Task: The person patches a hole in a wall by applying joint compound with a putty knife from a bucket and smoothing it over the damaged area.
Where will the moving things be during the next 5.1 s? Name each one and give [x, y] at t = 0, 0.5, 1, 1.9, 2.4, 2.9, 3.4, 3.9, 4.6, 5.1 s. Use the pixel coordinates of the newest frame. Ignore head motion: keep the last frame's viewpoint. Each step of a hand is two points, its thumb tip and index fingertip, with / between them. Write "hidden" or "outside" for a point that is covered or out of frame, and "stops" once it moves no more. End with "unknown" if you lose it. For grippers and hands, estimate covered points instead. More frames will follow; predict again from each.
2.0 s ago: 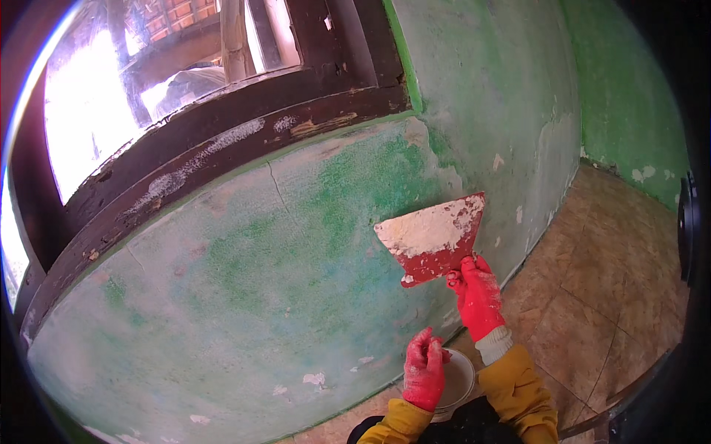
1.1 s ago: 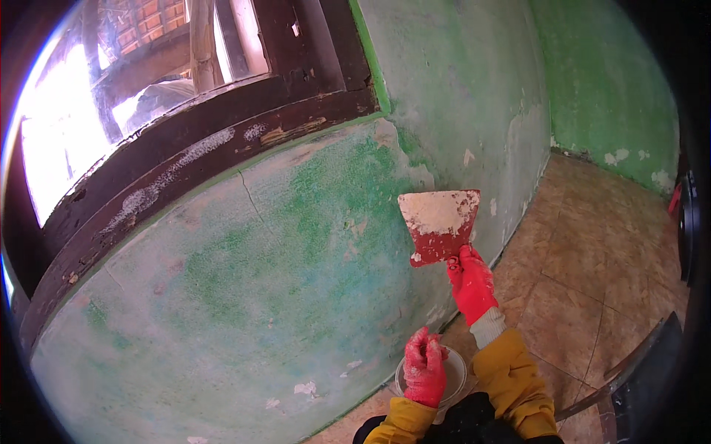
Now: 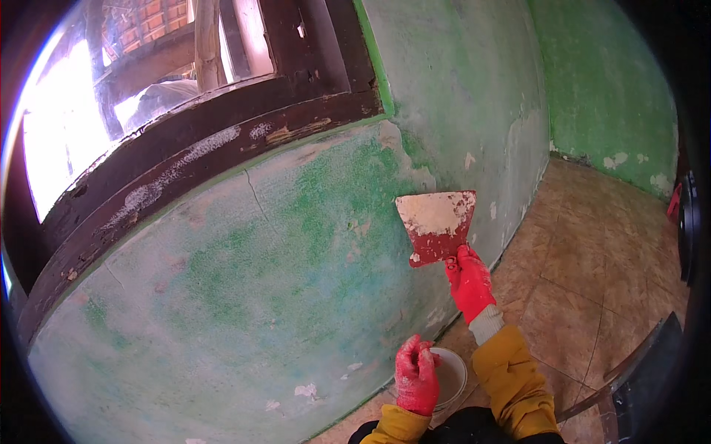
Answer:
right hand: [464, 248]/[460, 248] [464, 246]/[460, 246] [470, 245]/[466, 246] [473, 244]/[469, 243] [474, 243]/[470, 242] [473, 242]/[469, 240] [476, 243]/[471, 241] [469, 241]/[466, 239] [454, 251]/[451, 249] [442, 252]/[440, 247]

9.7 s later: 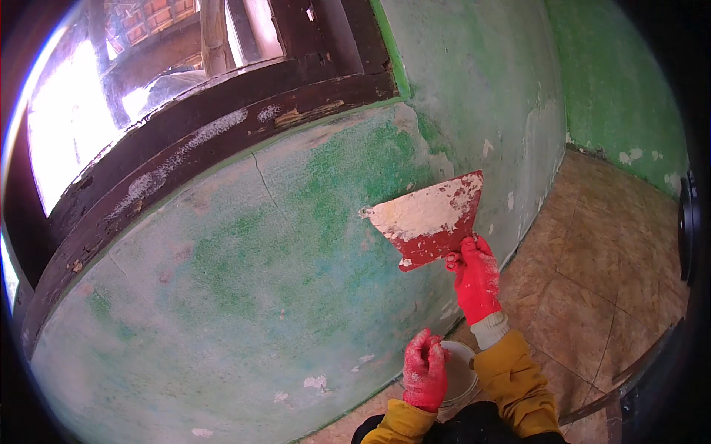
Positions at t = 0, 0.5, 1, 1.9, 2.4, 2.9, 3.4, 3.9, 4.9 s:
right hand: [469, 240]/[465, 240] [496, 220]/[493, 212] [503, 217]/[499, 208] [495, 178]/[489, 168] [476, 146]/[468, 144] [470, 161]/[464, 163] unknown

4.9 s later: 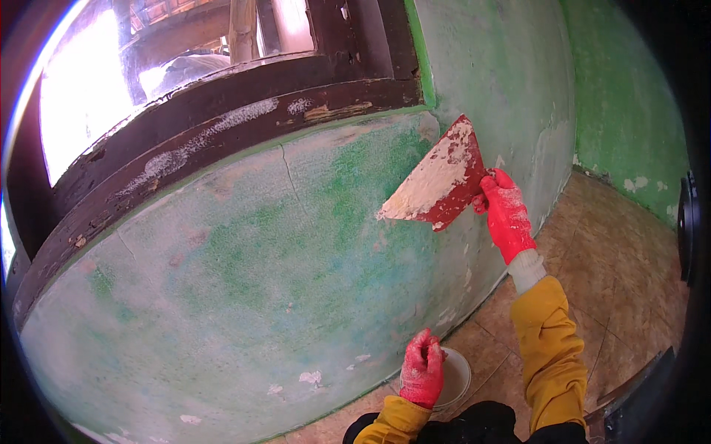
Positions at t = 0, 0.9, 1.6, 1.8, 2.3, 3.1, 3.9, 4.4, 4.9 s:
right hand: [485, 178]/[479, 176] [489, 182]/[484, 175] [488, 180]/[483, 174] [492, 183]/[487, 175] [488, 185]/[483, 179] [489, 197]/[485, 191] [498, 224]/[495, 218] [488, 220]/[486, 212] [488, 224]/[485, 216]

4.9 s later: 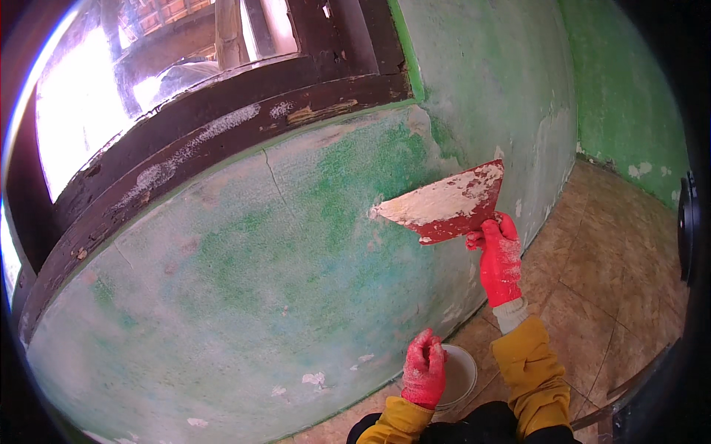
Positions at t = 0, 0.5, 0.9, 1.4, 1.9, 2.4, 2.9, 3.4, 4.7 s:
right hand: [487, 222]/[485, 214] [488, 225]/[484, 217] [487, 225]/[484, 217] [489, 228]/[486, 223] [494, 236]/[493, 229] [494, 240]/[492, 230] [491, 225]/[489, 215] [489, 226]/[488, 217] [485, 228]/[480, 222]

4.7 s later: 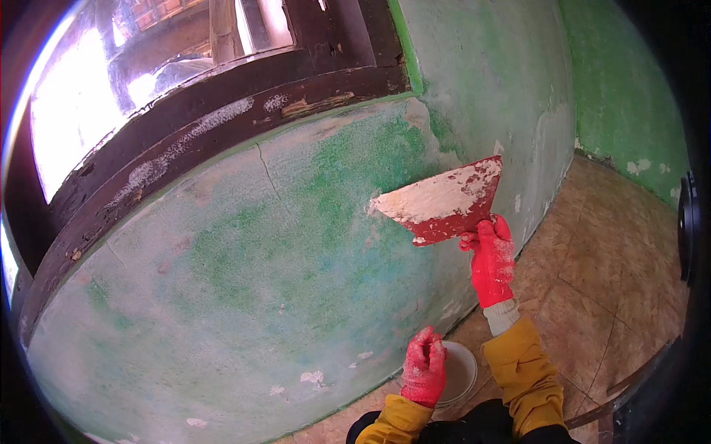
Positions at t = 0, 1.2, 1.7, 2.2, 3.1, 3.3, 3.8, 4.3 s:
right hand: [484, 223]/[480, 216] [484, 223]/[482, 215] [483, 224]/[481, 215] [485, 225]/[481, 216] [490, 215]/[487, 205] [494, 213]/[493, 202] [489, 216]/[486, 205] [517, 251]/[514, 243]

